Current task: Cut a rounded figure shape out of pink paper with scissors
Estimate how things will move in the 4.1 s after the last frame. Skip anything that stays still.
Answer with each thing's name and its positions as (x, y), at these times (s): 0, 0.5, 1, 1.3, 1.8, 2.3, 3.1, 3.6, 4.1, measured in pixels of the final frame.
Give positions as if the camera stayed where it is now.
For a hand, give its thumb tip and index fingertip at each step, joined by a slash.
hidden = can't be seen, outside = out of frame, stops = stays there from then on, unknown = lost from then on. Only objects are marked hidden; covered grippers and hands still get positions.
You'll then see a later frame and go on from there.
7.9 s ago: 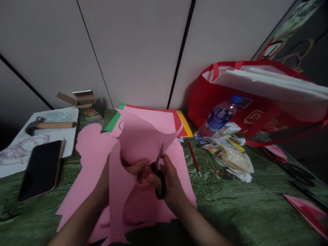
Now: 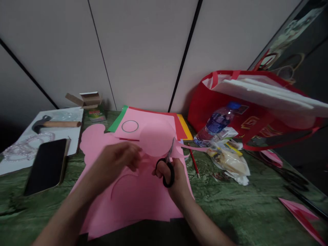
black-handled scissors: (168, 163) (160, 168) stops
round pink paper cutout: (155, 139) (144, 146) (146, 144) (145, 144) (145, 144) (145, 145) stops
left hand: (134, 144)/(136, 153) (151, 155)/(150, 160) (152, 156)/(150, 160) (152, 156)/(149, 159) (151, 156)/(150, 159) (150, 155)/(149, 157) (147, 152)/(145, 158) (149, 153)/(147, 163) (148, 154)/(145, 162)
right hand: (157, 162)/(160, 167) (146, 171)/(156, 154) (148, 169)/(155, 152) (147, 170)/(156, 152) (148, 170)/(157, 153) (148, 170)/(157, 154) (145, 174)/(153, 159) (147, 174)/(156, 162) (148, 173)/(156, 161)

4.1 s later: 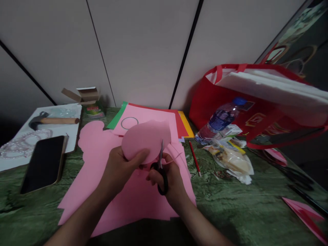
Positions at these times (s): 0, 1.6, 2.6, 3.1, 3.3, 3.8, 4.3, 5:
right hand: (148, 171)/(156, 159) (141, 178)/(151, 153) (143, 175)/(155, 165) (144, 173)/(154, 167) (145, 173)/(153, 167) (147, 174)/(154, 167) (147, 174)/(153, 166) (144, 174)/(150, 169)

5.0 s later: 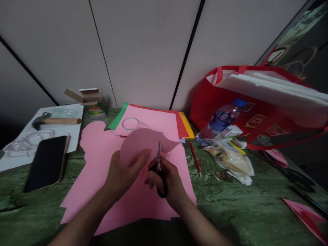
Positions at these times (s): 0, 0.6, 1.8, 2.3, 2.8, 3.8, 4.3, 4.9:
left hand: (149, 151)/(143, 163) (151, 152)/(145, 160) (149, 151)/(142, 160) (147, 151)/(138, 164) (144, 146)/(133, 162) (146, 151)/(135, 164) (145, 150)/(133, 164) (143, 147)/(131, 163)
right hand: (145, 174)/(151, 169) (146, 172)/(152, 170) (148, 172)/(151, 169) (148, 172)/(152, 172) (148, 173)/(152, 175) (149, 172)/(153, 171) (150, 173)/(153, 173) (149, 173)/(154, 176)

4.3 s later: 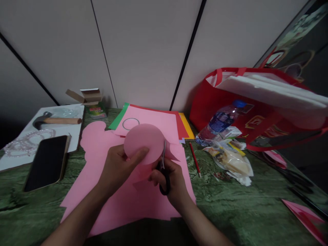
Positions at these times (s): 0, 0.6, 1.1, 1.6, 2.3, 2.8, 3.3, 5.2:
round pink paper cutout: (144, 143) (143, 142) (145, 144) (145, 145) (145, 144) (140, 140) (86, 134) (82, 141)
pink paper sheet with cut-out hole: (129, 202) (129, 202) (129, 202) (129, 202) (129, 202) (129, 202) (129, 202) (147, 186)
left hand: (145, 150)/(134, 164) (143, 147)/(131, 162) (145, 150)/(134, 163) (145, 151)/(136, 162) (143, 148)/(133, 161) (136, 142)/(128, 157) (101, 138)/(87, 131) (157, 171)/(159, 144)
right hand: (151, 172)/(154, 173) (150, 173)/(154, 175) (149, 172)/(153, 169) (148, 171)/(154, 169) (150, 170)/(156, 171) (149, 167)/(155, 170) (158, 163)/(161, 153) (153, 158)/(152, 159)

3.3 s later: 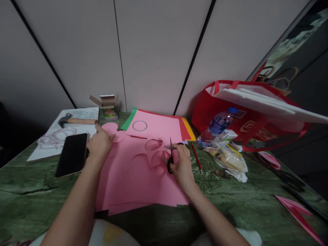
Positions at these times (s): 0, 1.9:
pink paper sheet with cut-out hole: (131, 174) (159, 172)
left hand: (118, 135)/(106, 129) (165, 163)/(167, 141)
right hand: (166, 156)/(169, 148) (163, 150)/(162, 152)

